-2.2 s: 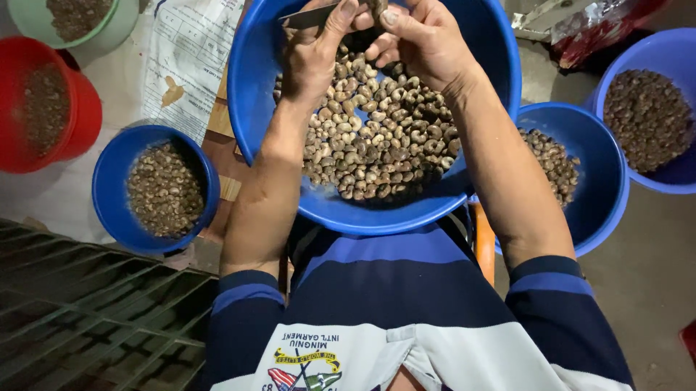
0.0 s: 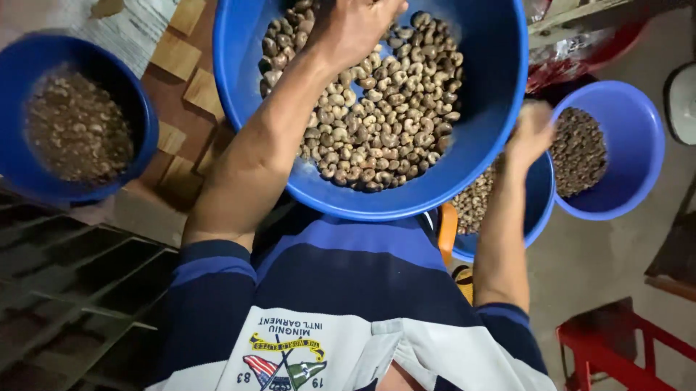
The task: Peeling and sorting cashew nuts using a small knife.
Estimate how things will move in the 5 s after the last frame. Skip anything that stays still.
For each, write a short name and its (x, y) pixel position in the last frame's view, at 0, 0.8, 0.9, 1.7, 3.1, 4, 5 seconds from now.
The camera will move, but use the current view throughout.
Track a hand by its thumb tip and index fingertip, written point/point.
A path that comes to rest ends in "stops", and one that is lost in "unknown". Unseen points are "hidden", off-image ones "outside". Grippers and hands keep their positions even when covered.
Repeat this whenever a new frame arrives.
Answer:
left hand: outside/(395, 3) outside/(398, 0) outside/(398, 5) outside outside outside outside

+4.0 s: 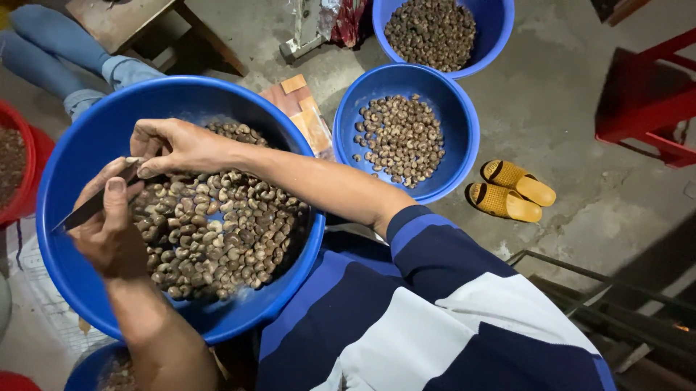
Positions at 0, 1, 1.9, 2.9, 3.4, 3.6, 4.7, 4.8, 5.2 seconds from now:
small knife: (92, 203) (102, 195) (72, 202) (87, 192) (92, 193) (87, 195) stops
cashew nut: hidden hidden hidden (142, 148) (121, 145) (121, 142) (124, 146) (126, 146) (127, 154)
left hand: (112, 183)/(115, 163) (125, 171)/(130, 158) (80, 173)/(80, 157) (103, 166)/(105, 156) (110, 168)/(110, 157) (105, 169)/(109, 156) (100, 171)/(106, 156) (105, 172)/(111, 157) (104, 171)/(113, 158)
right hand: (139, 174)/(139, 156) (383, 133)/(392, 128) (196, 169)/(188, 161) (144, 149)/(150, 144) (123, 143)/(127, 141) (123, 141)/(128, 138) (130, 151)/(120, 143) (132, 156)/(121, 147) (134, 155)/(130, 147)

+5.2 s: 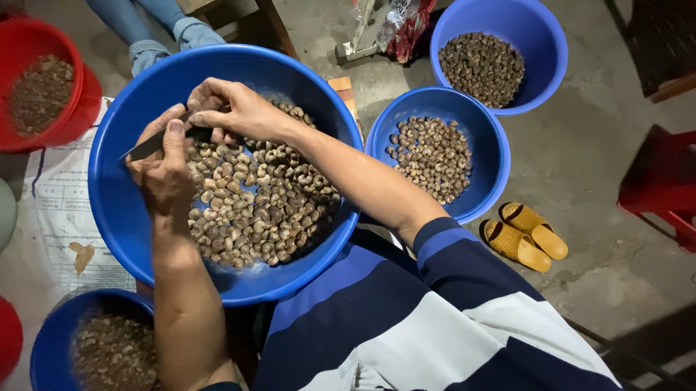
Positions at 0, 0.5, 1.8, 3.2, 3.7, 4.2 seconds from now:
right hand: (196, 114)/(193, 106) (199, 125)/(196, 110) (190, 123)/(189, 110) (417, 112)/(417, 117) (235, 123)/(233, 109) (216, 123)/(206, 108)

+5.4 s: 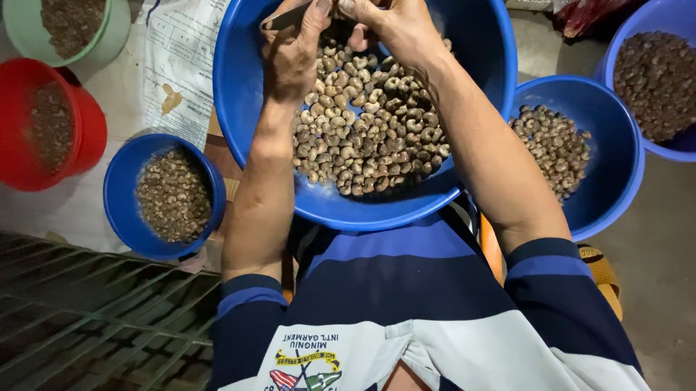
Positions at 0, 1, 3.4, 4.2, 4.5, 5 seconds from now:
small knife: (289, 17) (283, 12) hidden hidden (346, 5) (335, 14)
left hand: (324, 3)/outside (315, 2)/outside (354, 14)/(355, 27) outside outside (359, 3)/outside
right hand: (346, 2)/(346, 10) (354, 0)/outside (457, 17)/outside (405, 19)/(409, 18) outside outside

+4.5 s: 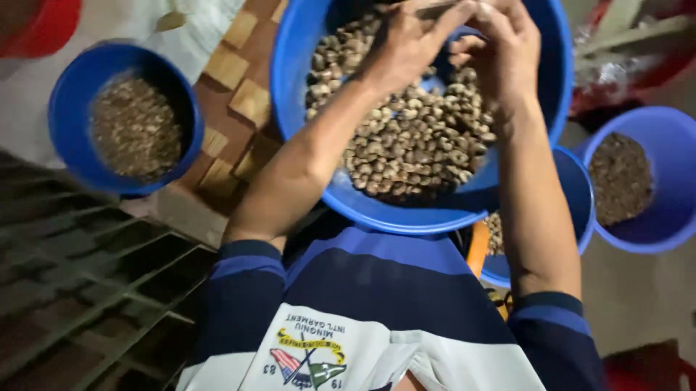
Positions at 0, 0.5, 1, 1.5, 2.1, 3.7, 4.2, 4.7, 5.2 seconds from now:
small knife: (433, 11) (426, 14) (417, 11) (410, 6) (404, 9) hidden hidden (403, 15) (393, 5)
left hand: (468, 11)/(476, 7) (455, 15)/(466, 12) (453, 12)/(458, 12) (448, 10)/(459, 7) (443, 9)/(451, 9) unknown
right hand: (488, 6)/(485, 6) (471, 14)/(468, 4) (461, 22)/(460, 8) (462, 22)/(457, 11) (456, 29)/(446, 11) (610, 77)/(630, 66) (561, 167)/(568, 165) unknown

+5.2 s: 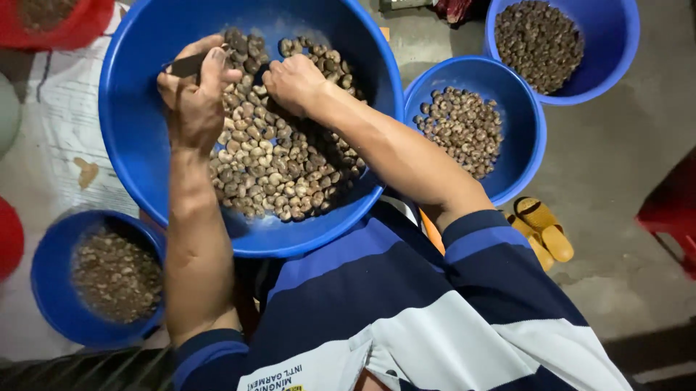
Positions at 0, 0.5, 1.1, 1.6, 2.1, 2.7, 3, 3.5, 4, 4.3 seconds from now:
small knife: (188, 65) (180, 72) (188, 71) (188, 70) (193, 66) (207, 66) (192, 64) (201, 62) (210, 61) (209, 66)
cashew nut: hidden (232, 43) (238, 41) (240, 40) (242, 40) (251, 42) hidden hidden hidden hidden
left hand: (219, 51)/(221, 40) (209, 49)/(218, 34) (217, 52)/(228, 37) (218, 51)/(225, 37) (223, 50)/(229, 34) (233, 55)/(240, 40) (219, 51)/(228, 39) (229, 54)/(238, 52) (232, 51)/(238, 49) (228, 57)/(232, 50)
right hand: (279, 86)/(279, 79) (237, 40)/(221, 42) (245, 48)/(238, 49) (246, 42)/(235, 47) (245, 46)/(252, 50) (247, 58)/(253, 40) outside/(329, 7) (428, 102)/(438, 94) (301, 47)/(290, 33) (297, 86)/(285, 77)

